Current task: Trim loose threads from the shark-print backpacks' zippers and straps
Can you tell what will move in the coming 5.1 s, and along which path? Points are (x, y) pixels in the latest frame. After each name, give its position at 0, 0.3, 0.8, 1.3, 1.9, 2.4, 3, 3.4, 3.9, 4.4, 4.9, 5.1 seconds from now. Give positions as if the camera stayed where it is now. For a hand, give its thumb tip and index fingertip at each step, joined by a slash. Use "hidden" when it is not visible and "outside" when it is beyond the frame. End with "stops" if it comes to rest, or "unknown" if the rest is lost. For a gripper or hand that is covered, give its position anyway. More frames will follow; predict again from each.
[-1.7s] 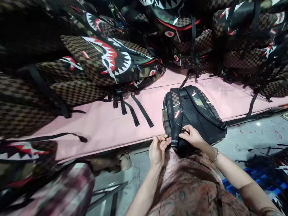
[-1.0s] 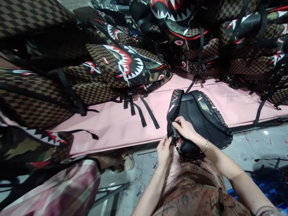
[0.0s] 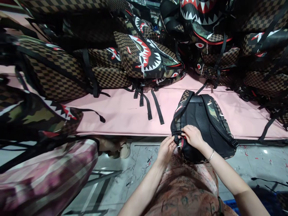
left hand: (175, 137)/(176, 135) (175, 137)/(176, 135) (176, 137)/(177, 135) (176, 137)/(177, 135) (176, 137)/(177, 134) (177, 138)/(177, 135) (175, 130)/(173, 131) (173, 132)/(170, 132) (175, 136)/(173, 134) unknown
right hand: (183, 133)/(181, 132) (182, 133)/(181, 133) (182, 133)/(180, 134) (185, 132)/(184, 132) (183, 133)/(180, 131) (181, 133)/(180, 135) (179, 136)/(179, 137) (180, 136)/(179, 133) (187, 140)/(185, 139) (184, 137)/(182, 139) (175, 138)/(177, 136) (175, 139)/(176, 138)

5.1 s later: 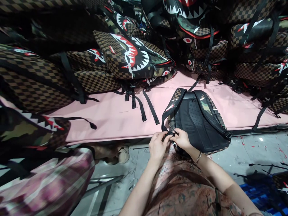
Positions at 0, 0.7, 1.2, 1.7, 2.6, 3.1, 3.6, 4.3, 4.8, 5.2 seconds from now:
shark-print backpack with black padded back: (197, 123) (199, 123) (199, 123) (199, 123) (197, 123) (197, 126) (192, 131) (192, 132) (191, 131) (189, 132)
red-handled thread snips: (176, 132) (180, 133) (180, 137) (179, 137) (182, 131) (181, 116) (178, 134) (186, 136) (181, 130) (181, 121)
left hand: (171, 137)/(168, 133) (171, 132)/(167, 137) (171, 131)/(167, 137) (172, 131)/(168, 137) (167, 135)/(166, 136) (174, 149)/(176, 153) (172, 127)/(173, 126) (171, 124)/(170, 127) (172, 122)/(169, 125) (162, 130)/(167, 129)
right hand: (170, 137)/(172, 136) (174, 137)/(176, 132) (183, 138)/(181, 136) (181, 137)/(179, 135) (180, 132)/(179, 131) (174, 117)/(180, 120) (171, 137)/(176, 138) (182, 134)/(183, 137) (177, 131)/(178, 132) (181, 122)/(180, 121)

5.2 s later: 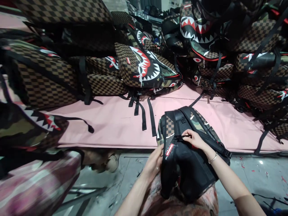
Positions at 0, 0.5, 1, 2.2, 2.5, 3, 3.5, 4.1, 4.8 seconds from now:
shark-print backpack with black padded back: (191, 151) (187, 149) (185, 148) (183, 149) (182, 151) (182, 149) (182, 150) (184, 152) (189, 151)
red-handled thread snips: (184, 137) (177, 135) (173, 134) (168, 142) (171, 130) (169, 132) (165, 138) (173, 142) (183, 147)
left hand: (164, 147)/(169, 144) (168, 157)/(167, 146) (166, 156)/(167, 147) (167, 155)/(169, 146) (160, 155)/(164, 142) (159, 155)/(164, 143) (162, 156)/(166, 141) (172, 151)/(172, 142) (181, 151)/(178, 142)
right hand: (183, 138)/(182, 137) (177, 137)/(176, 136) (173, 136)/(173, 135) (166, 145)/(166, 143) (172, 131)/(172, 129) (168, 134)/(169, 132) (164, 140)/(166, 139) (175, 142)/(174, 142) (187, 150)/(185, 149)

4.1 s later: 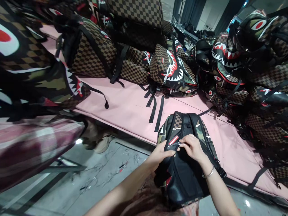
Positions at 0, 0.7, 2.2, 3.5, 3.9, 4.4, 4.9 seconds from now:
shark-print backpack with black padded back: (187, 157) (192, 158) (195, 158) (192, 156) (200, 158) stops
red-handled thread snips: (180, 144) (187, 152) (185, 157) (180, 150) (187, 164) (189, 162) (191, 160)
left hand: (177, 152)/(178, 144) (185, 155)/(184, 146) (129, 147)/(129, 144) unknown
right hand: (181, 144)/(180, 145) (190, 156)/(188, 155) (179, 152)/(182, 157) (178, 153)/(181, 151) (188, 166)/(186, 162) (188, 163)/(186, 161) (184, 157)/(185, 163)

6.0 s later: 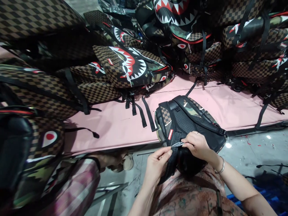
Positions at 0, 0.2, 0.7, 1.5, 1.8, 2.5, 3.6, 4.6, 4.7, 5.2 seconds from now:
shark-print backpack with black padded back: (190, 131) (189, 133) (185, 134) (162, 131) (160, 133) (159, 133) (164, 130) stops
red-handled thread snips: (180, 144) (199, 134) (224, 130) (190, 149) (189, 139) (197, 141) (192, 140) (184, 140) (184, 140) (192, 135)
left hand: (173, 153)/(172, 149) (164, 155)/(168, 161) (192, 168)/(199, 152) (174, 146)/(176, 145) (169, 143)/(172, 148) (161, 137)/(167, 144) (173, 137)/(170, 135) stops
right hand: (184, 144)/(182, 146) (198, 134)/(196, 132) (221, 133)/(220, 132) (178, 155)/(182, 150) (187, 143)/(186, 140) (192, 142)/(189, 137) (193, 142)/(191, 139) (187, 141)/(186, 140) (187, 142)/(186, 140) (192, 137)/(189, 136)

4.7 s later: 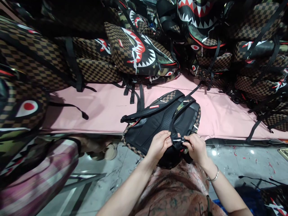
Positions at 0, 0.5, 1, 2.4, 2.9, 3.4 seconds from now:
shark-print backpack with black padded back: (163, 127) (163, 127) (163, 127) (164, 140) (104, 184) (154, 148)
red-handled thread snips: (181, 140) (190, 137) (182, 139) (183, 154) hidden hidden
left hand: (172, 133)/(169, 132) (173, 135)/(169, 134) (174, 135)/(170, 134) (184, 164)/(182, 152) outside (110, 172)/(124, 172)
right hand: (185, 142)/(183, 140) (190, 138)/(188, 137) (185, 141)/(184, 140) (178, 156)/(182, 154) unknown

